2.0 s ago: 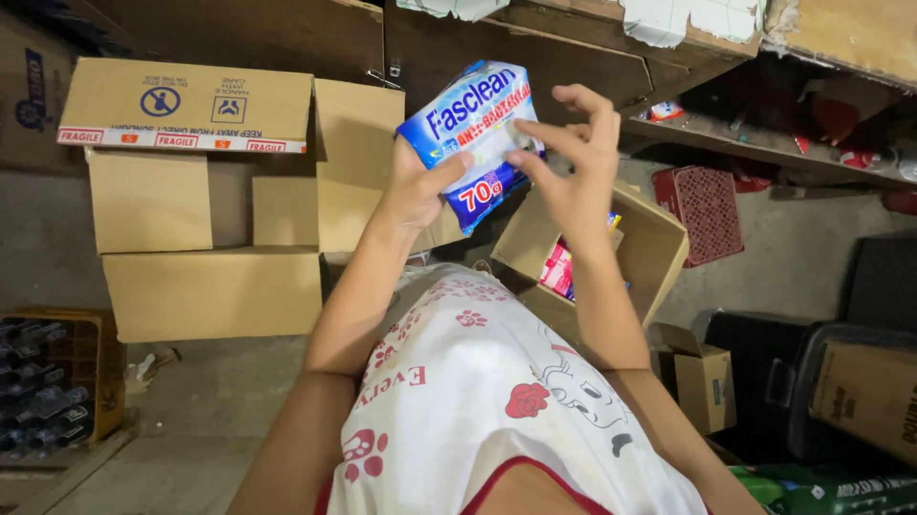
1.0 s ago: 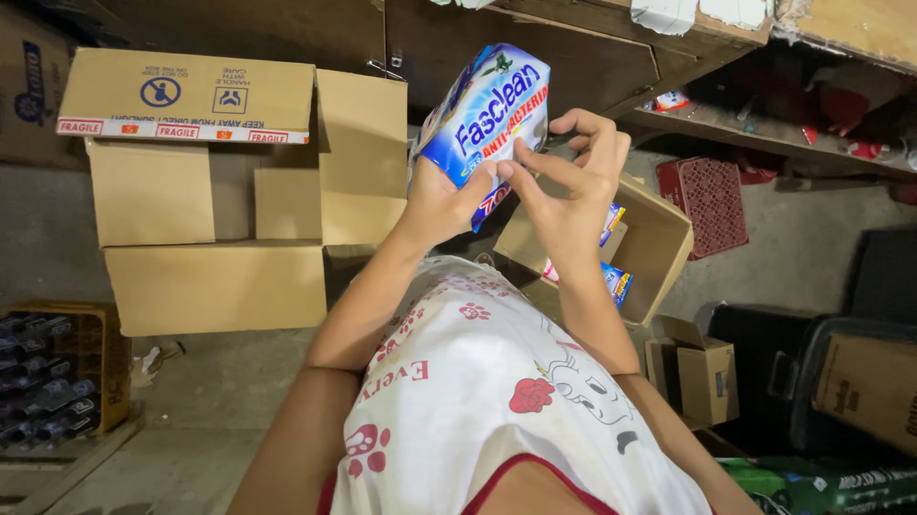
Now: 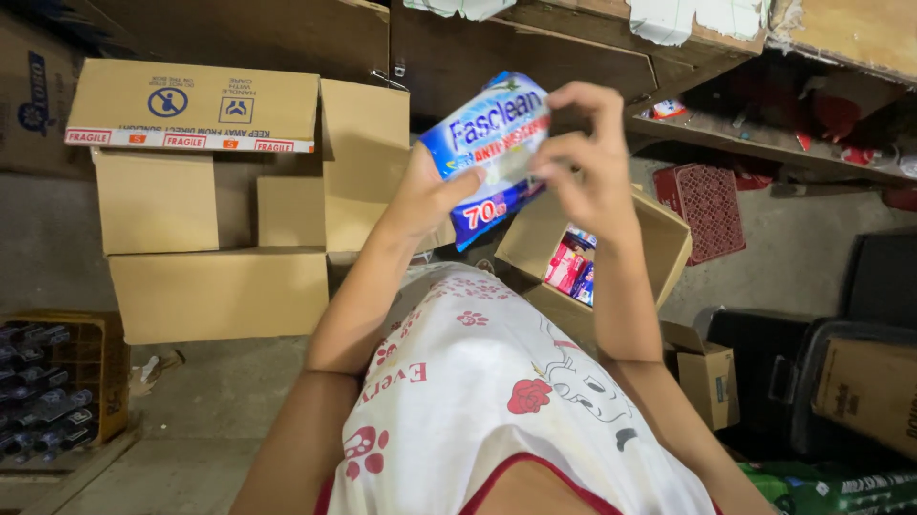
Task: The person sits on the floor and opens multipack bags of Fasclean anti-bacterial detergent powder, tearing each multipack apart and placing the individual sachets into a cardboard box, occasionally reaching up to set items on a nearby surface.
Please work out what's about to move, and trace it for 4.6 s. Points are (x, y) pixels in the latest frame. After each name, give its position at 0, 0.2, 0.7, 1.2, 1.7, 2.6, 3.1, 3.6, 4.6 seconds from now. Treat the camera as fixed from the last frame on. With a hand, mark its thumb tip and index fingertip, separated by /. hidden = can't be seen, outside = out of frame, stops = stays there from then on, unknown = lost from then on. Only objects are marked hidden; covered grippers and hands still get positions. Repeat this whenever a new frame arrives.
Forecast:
long strip of blue Fasclean sachets: (489, 152) (477, 153) (463, 162) (469, 169) (482, 169) (471, 171) (483, 165) (539, 186) (698, 224)
left hand: (480, 174)/(485, 128) (470, 170)/(470, 121) (452, 178)/(455, 136) (458, 186)/(459, 136) (471, 184)/(475, 142) (461, 181)/(467, 141) (476, 183)/(480, 140) (478, 223)/(483, 218) (682, 288)/(650, 208)
right hand: (530, 173)/(538, 160) (590, 52)/(589, 56) outside outside (539, 57)/(538, 55) outside (556, 87)/(510, 137) (578, 177)/(567, 171) (758, 200)/(757, 185)

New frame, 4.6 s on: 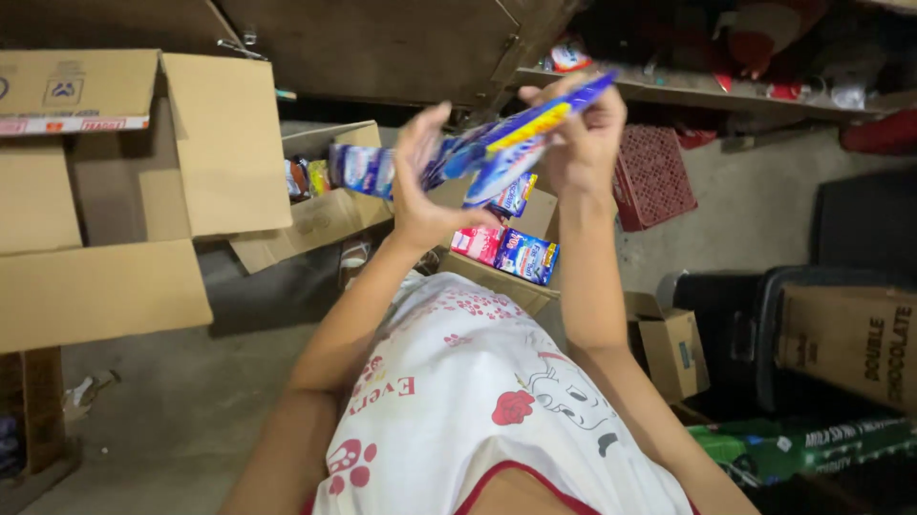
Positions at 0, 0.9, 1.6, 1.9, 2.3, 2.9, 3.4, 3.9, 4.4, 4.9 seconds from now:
long strip of blue Fasclean sachets: (502, 143) (507, 163) (617, 214) (539, 216) (524, 200) (575, 235) (472, 284) (420, 276) (405, 287) (418, 267)
stack of blue Fasclean sachets: (516, 193) (516, 193) (516, 193) (516, 193) (516, 193) (516, 193) (516, 193) (516, 193) (486, 205) (482, 200)
left hand: (494, 220)/(432, 126) (476, 167)/(486, 148) (435, 193)/(443, 170) (409, 152)/(431, 141) (499, 192)/(515, 160) (424, 226)/(431, 203) (438, 262)/(451, 271) (381, 273)/(388, 244) (379, 261)/(392, 264) (399, 257)/(404, 246)
right hand: (563, 108)/(569, 94) (525, 140)/(524, 92) (771, 218)/(767, 178) (646, 183)/(635, 156) (539, 144)/(554, 109) (575, 215)/(558, 206) (525, 252)/(512, 245) (489, 245)/(475, 237) (492, 213)/(482, 209) (473, 215)/(468, 215)

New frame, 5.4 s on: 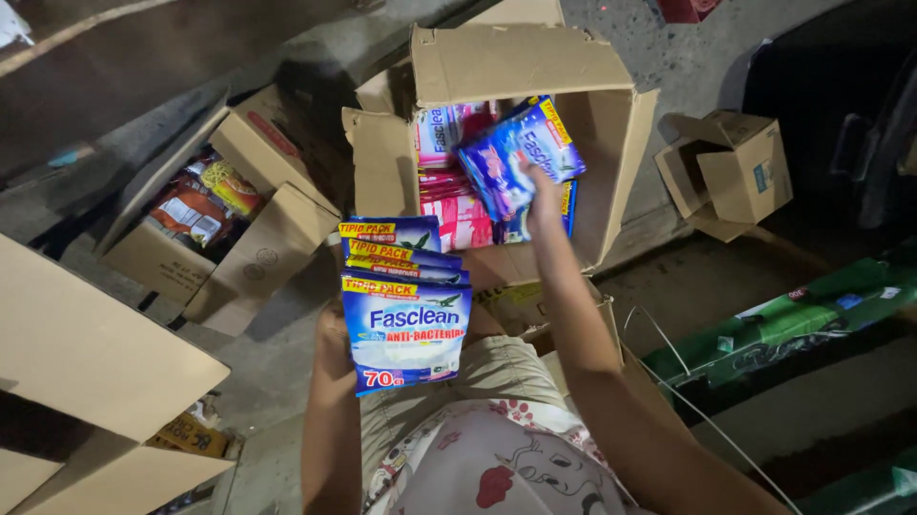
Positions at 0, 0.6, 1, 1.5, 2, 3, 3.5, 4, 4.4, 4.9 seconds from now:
long strip of blue Fasclean sachets: (404, 315) (404, 310) (408, 308) (398, 326) (392, 322) (411, 302) (412, 302) (412, 296) (415, 284) (405, 297)
stack of blue Fasclean sachets: (520, 154) (530, 114) (510, 95) (542, 71) stops
bundle of pink Fasclean sachets: (447, 133) (447, 133) (447, 133) (447, 133) (463, 115) (556, 161) (599, 218) (537, 77) (523, 85) (481, 94)
left hand: (367, 306)/(369, 278) (359, 293)/(370, 275) (367, 283)/(367, 261) (345, 303)/(360, 294) (340, 295)/(359, 281) (368, 271)/(378, 255) (369, 274)/(380, 264) (365, 274)/(376, 266) (372, 260)/(378, 250) (358, 267)/(371, 257)
right hand: (527, 170)/(528, 155) (537, 124)/(528, 110) (508, 124)/(536, 83) (493, 133)/(503, 88) (475, 99)/(448, 99) (565, 185)/(574, 154) (606, 243)/(609, 173) (533, 84)/(538, 60) (516, 94)/(547, 67) (491, 99)/(489, 82)

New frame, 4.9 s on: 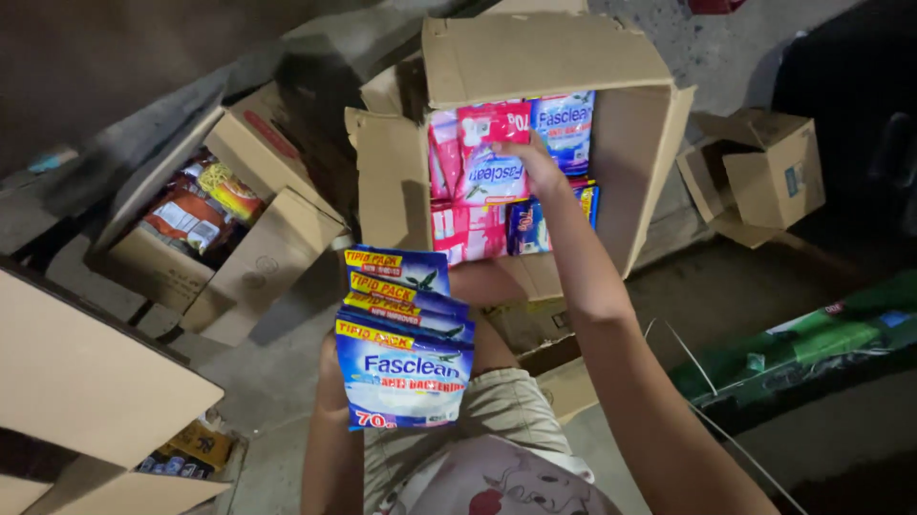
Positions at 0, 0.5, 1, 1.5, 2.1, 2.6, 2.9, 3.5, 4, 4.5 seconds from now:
long strip of blue Fasclean sachets: (404, 352) (392, 360) (392, 369) (412, 374) (410, 364) (416, 309) (509, 193) (583, 140) (569, 132) (545, 128)
blue Fasclean sachet pack: (533, 225) (533, 225) (533, 225) (533, 225) (533, 225) (533, 225) (533, 225) (533, 225) (533, 225) (625, 192)
bundle of pink Fasclean sachets: (483, 150) (471, 155) (452, 163) (450, 158) (456, 135) stops
left hand: (356, 322)/(369, 309) (349, 324)/(366, 315) (349, 321)/(366, 312) (361, 334)/(373, 329) (366, 329)/(376, 318) (411, 288)/(422, 277) (474, 216)/(478, 202) (513, 117)/(491, 104) (531, 151)/(506, 134) (521, 249)/(526, 208)
right hand: (494, 148)/(493, 127) (463, 146)/(497, 106) (457, 156)/(462, 123) (433, 148)/(479, 100) (426, 137)/(473, 113) (428, 151)/(429, 118) (610, 196)/(577, 152) (554, 183)/(587, 141) (547, 132)/(570, 94) (599, 217)/(596, 206)

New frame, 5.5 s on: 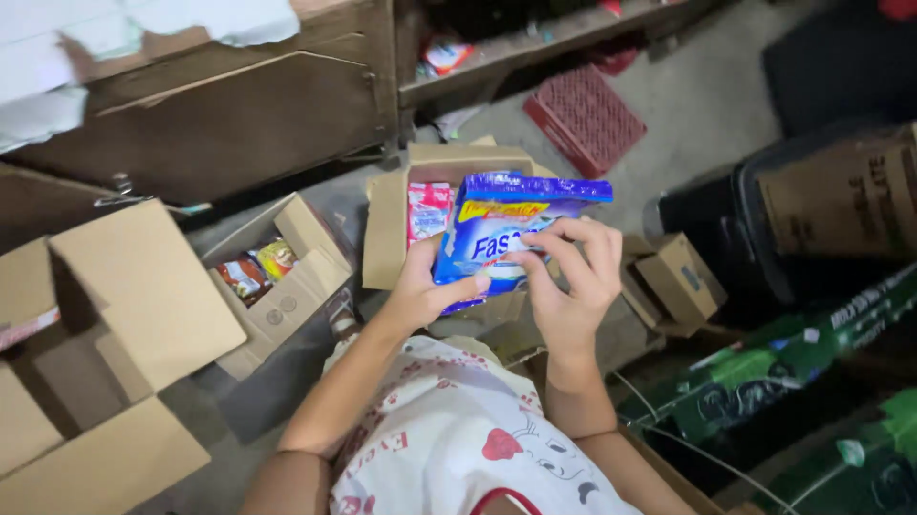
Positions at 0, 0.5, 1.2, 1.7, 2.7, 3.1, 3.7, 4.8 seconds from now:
blue Fasclean sachet pack: (509, 233) (421, 232) (127, 222) outside outside outside outside (10, 207)
left hand: (484, 283)/(486, 250) (432, 271)/(428, 229) (209, 249)/(204, 226) (60, 245)/(57, 221) outside outside outside (4, 181)/(59, 184)
right hand: (512, 254)/(532, 236) (464, 211)/(477, 215) (201, 101)/(209, 106) outside outside outside outside outside

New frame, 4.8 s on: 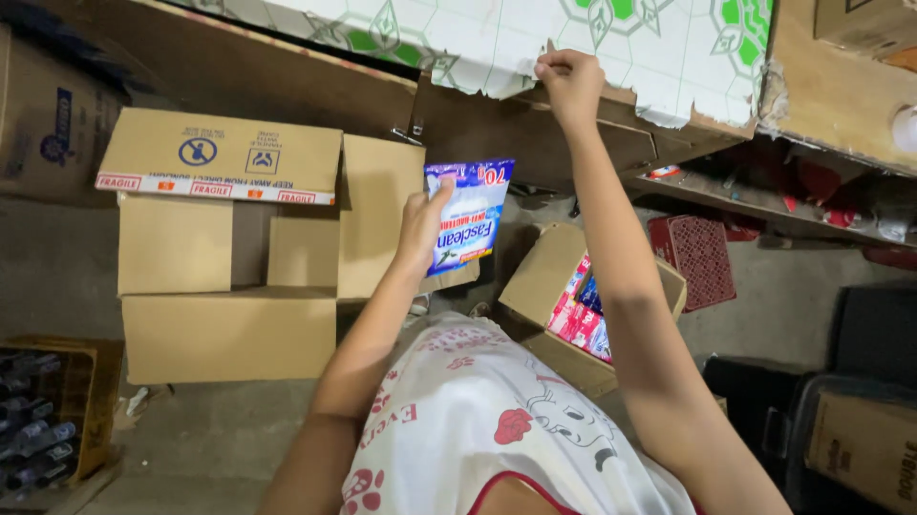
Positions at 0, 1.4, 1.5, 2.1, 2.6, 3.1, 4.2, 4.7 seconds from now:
blue Fasclean sachet pack: (467, 215) (549, 304) (550, 313) (619, 272) (612, 267) stops
strip of pink Fasclean sachets: (567, 318) (567, 318) (567, 318) (567, 318) (567, 318) (567, 267) (714, 291) (626, 188)
left hand: (448, 182)/(462, 194) (523, 305)/(520, 309) (529, 311)/(526, 310) (591, 294)/(587, 286) (527, 293)/(518, 264) (524, 294)/(527, 284) (569, 315)/(575, 281) (418, 175)/(496, 168)
right hand: (539, 63)/(542, 58) (555, 306)/(551, 306) (556, 314)/(555, 311) (622, 347)/(623, 338) (583, 341)/(579, 337) (577, 327)/(572, 320) (644, 217)/(605, 226) (671, 199)/(681, 133)

